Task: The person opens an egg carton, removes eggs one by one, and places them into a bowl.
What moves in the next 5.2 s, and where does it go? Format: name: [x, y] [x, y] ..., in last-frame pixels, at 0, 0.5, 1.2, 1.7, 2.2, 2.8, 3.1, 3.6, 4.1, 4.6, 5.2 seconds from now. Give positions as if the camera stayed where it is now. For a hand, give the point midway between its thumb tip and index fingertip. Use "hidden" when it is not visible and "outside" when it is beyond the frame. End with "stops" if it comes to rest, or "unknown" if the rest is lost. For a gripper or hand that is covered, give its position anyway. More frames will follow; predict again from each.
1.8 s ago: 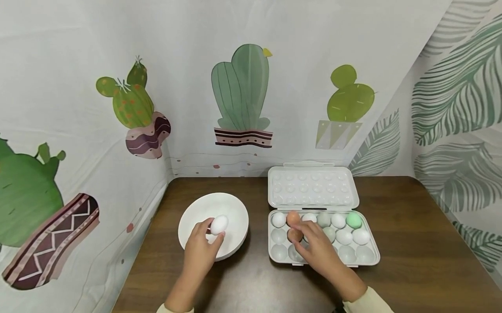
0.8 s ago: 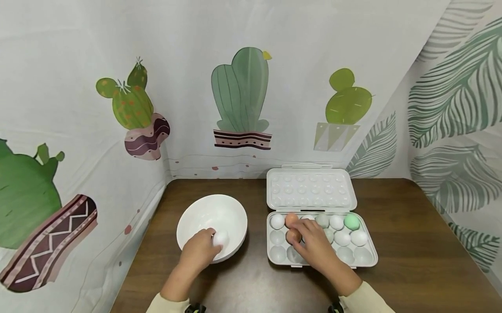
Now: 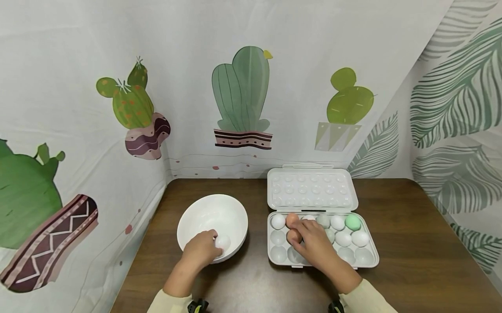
brown egg: [294, 237] [294, 237] [295, 236] [294, 236] [292, 236] [288, 237] [284, 239] [280, 242] [276, 247] stops
left hand: [213, 244] [213, 244] [214, 238] [217, 230] [226, 227] [244, 234] [249, 237] [254, 241] [260, 246] [267, 248] [270, 247]
right hand: [285, 231] [286, 232] [287, 234] [287, 234] [285, 234] [282, 236] [280, 237] [275, 241] [271, 245] stops

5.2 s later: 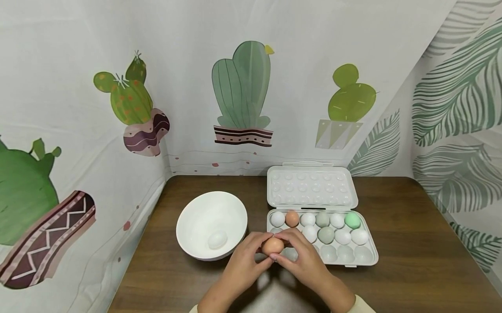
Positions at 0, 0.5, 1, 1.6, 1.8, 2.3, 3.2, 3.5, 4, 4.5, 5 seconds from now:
brown egg: [273, 246] [273, 245] [268, 241] [256, 232] [251, 229] [241, 224] [225, 221] [227, 225] [229, 228] [231, 231] [233, 234]
left hand: [269, 245] [269, 244] [264, 241] [253, 232] [248, 228] [237, 222] [221, 221] [222, 224] [225, 227] [227, 232] [228, 234]
right hand: [268, 245] [268, 244] [273, 239] [282, 235] [285, 234] [289, 232] [293, 231] [294, 232] [296, 231] stops

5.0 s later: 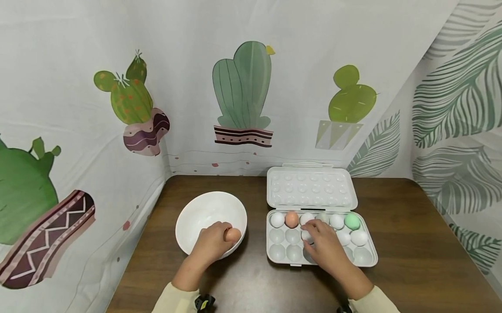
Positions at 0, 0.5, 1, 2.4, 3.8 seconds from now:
left hand: [228, 234] [225, 235] [224, 234] [224, 223] [254, 231]

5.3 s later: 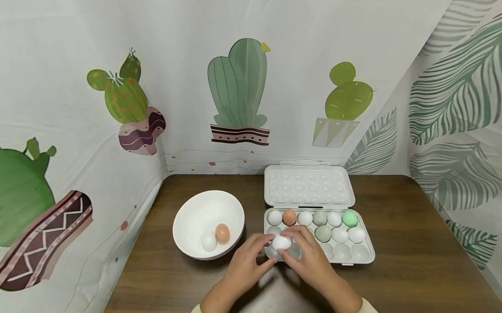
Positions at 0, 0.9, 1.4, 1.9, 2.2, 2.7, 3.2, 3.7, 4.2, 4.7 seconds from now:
white egg: [282, 243] [276, 247] [275, 244] [268, 238] [260, 233] [249, 228] [240, 224] [229, 222] [224, 225] [224, 231]
left hand: [270, 247] [270, 245] [268, 244] [262, 238] [255, 234] [244, 227] [234, 224] [224, 222] [219, 225] [219, 232]
right hand: [275, 242] [269, 245] [271, 242] [280, 236] [284, 234] [292, 232] [301, 230] [305, 228] [308, 228] [310, 228]

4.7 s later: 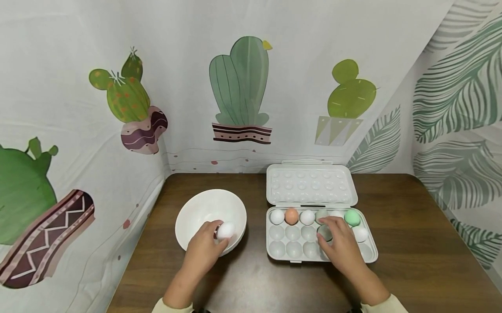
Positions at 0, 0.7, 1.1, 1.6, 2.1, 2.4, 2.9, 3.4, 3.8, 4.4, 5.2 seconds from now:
gray-green egg: [324, 233] [324, 233] [324, 233] [324, 233] [324, 233] [324, 233] [323, 232] [324, 231] [324, 230] [320, 229] [308, 230]
left hand: [221, 231] [224, 234] [223, 237] [224, 236] [222, 236] [221, 235] [220, 232] [219, 228] [221, 223] [225, 223] [242, 230]
right hand: [313, 227] [315, 228] [315, 230] [316, 230] [316, 230] [317, 231] [317, 231] [317, 230] [317, 229] [312, 229] [300, 231]

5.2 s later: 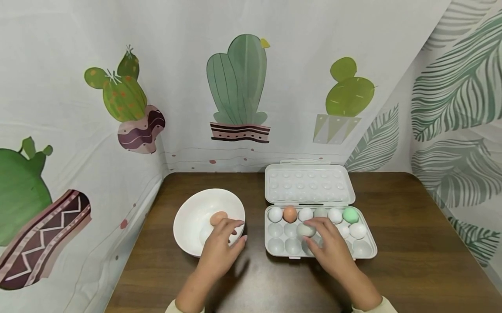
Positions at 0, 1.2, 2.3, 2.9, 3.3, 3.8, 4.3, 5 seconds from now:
gray-green egg: [306, 230] [291, 240] [280, 248] [278, 248] [275, 246] [262, 234] [249, 226] [238, 225]
left hand: [240, 229] [264, 241] [271, 249] [271, 248] [268, 246] [256, 236] [244, 227] [232, 227]
right hand: [298, 230] [283, 241] [274, 249] [271, 249] [272, 246] [281, 239] [291, 233] [306, 226]

